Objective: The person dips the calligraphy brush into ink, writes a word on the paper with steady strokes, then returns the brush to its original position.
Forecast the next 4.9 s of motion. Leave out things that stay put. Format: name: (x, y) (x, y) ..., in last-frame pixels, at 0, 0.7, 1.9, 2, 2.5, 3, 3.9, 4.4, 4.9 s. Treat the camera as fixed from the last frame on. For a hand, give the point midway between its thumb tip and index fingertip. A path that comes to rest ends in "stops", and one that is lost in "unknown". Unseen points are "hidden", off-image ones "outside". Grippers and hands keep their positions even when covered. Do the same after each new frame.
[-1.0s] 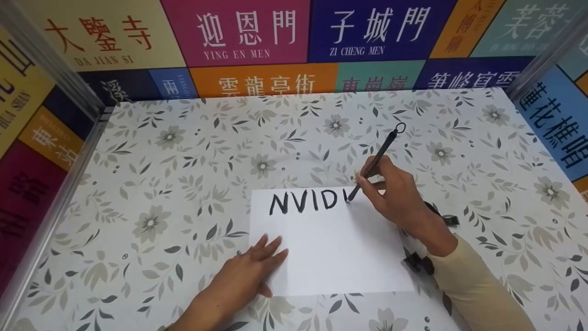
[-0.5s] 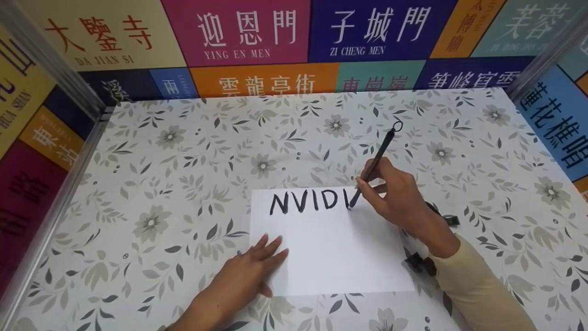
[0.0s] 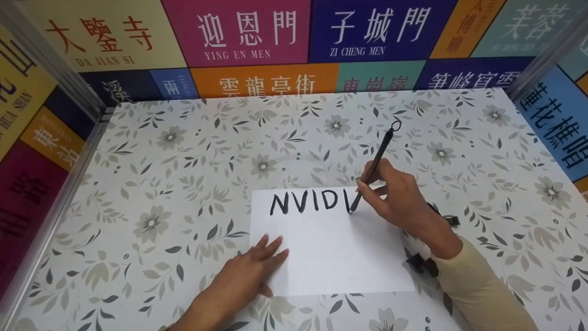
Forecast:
black calligraphy brush: (371, 170) (396, 154) (383, 163) (382, 163) (377, 169) (376, 172) (396, 156) (392, 158) (391, 159)
right hand: (368, 175) (389, 157) (379, 167) (378, 168) (374, 174) (373, 176) (388, 159) (386, 161) (385, 164)

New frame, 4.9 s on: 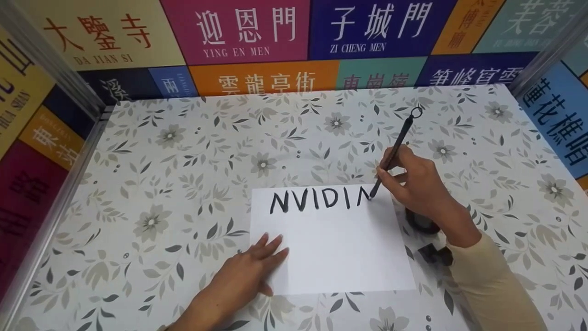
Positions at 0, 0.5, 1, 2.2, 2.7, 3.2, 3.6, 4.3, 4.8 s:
black calligraphy brush: (391, 157) (390, 160) (404, 153) (394, 155) (396, 154) (396, 154) (394, 153) (459, 149) (456, 186)
right hand: (386, 162) (387, 165) (395, 158) (387, 159) (390, 158) (390, 158) (389, 158) (454, 144) (455, 164)

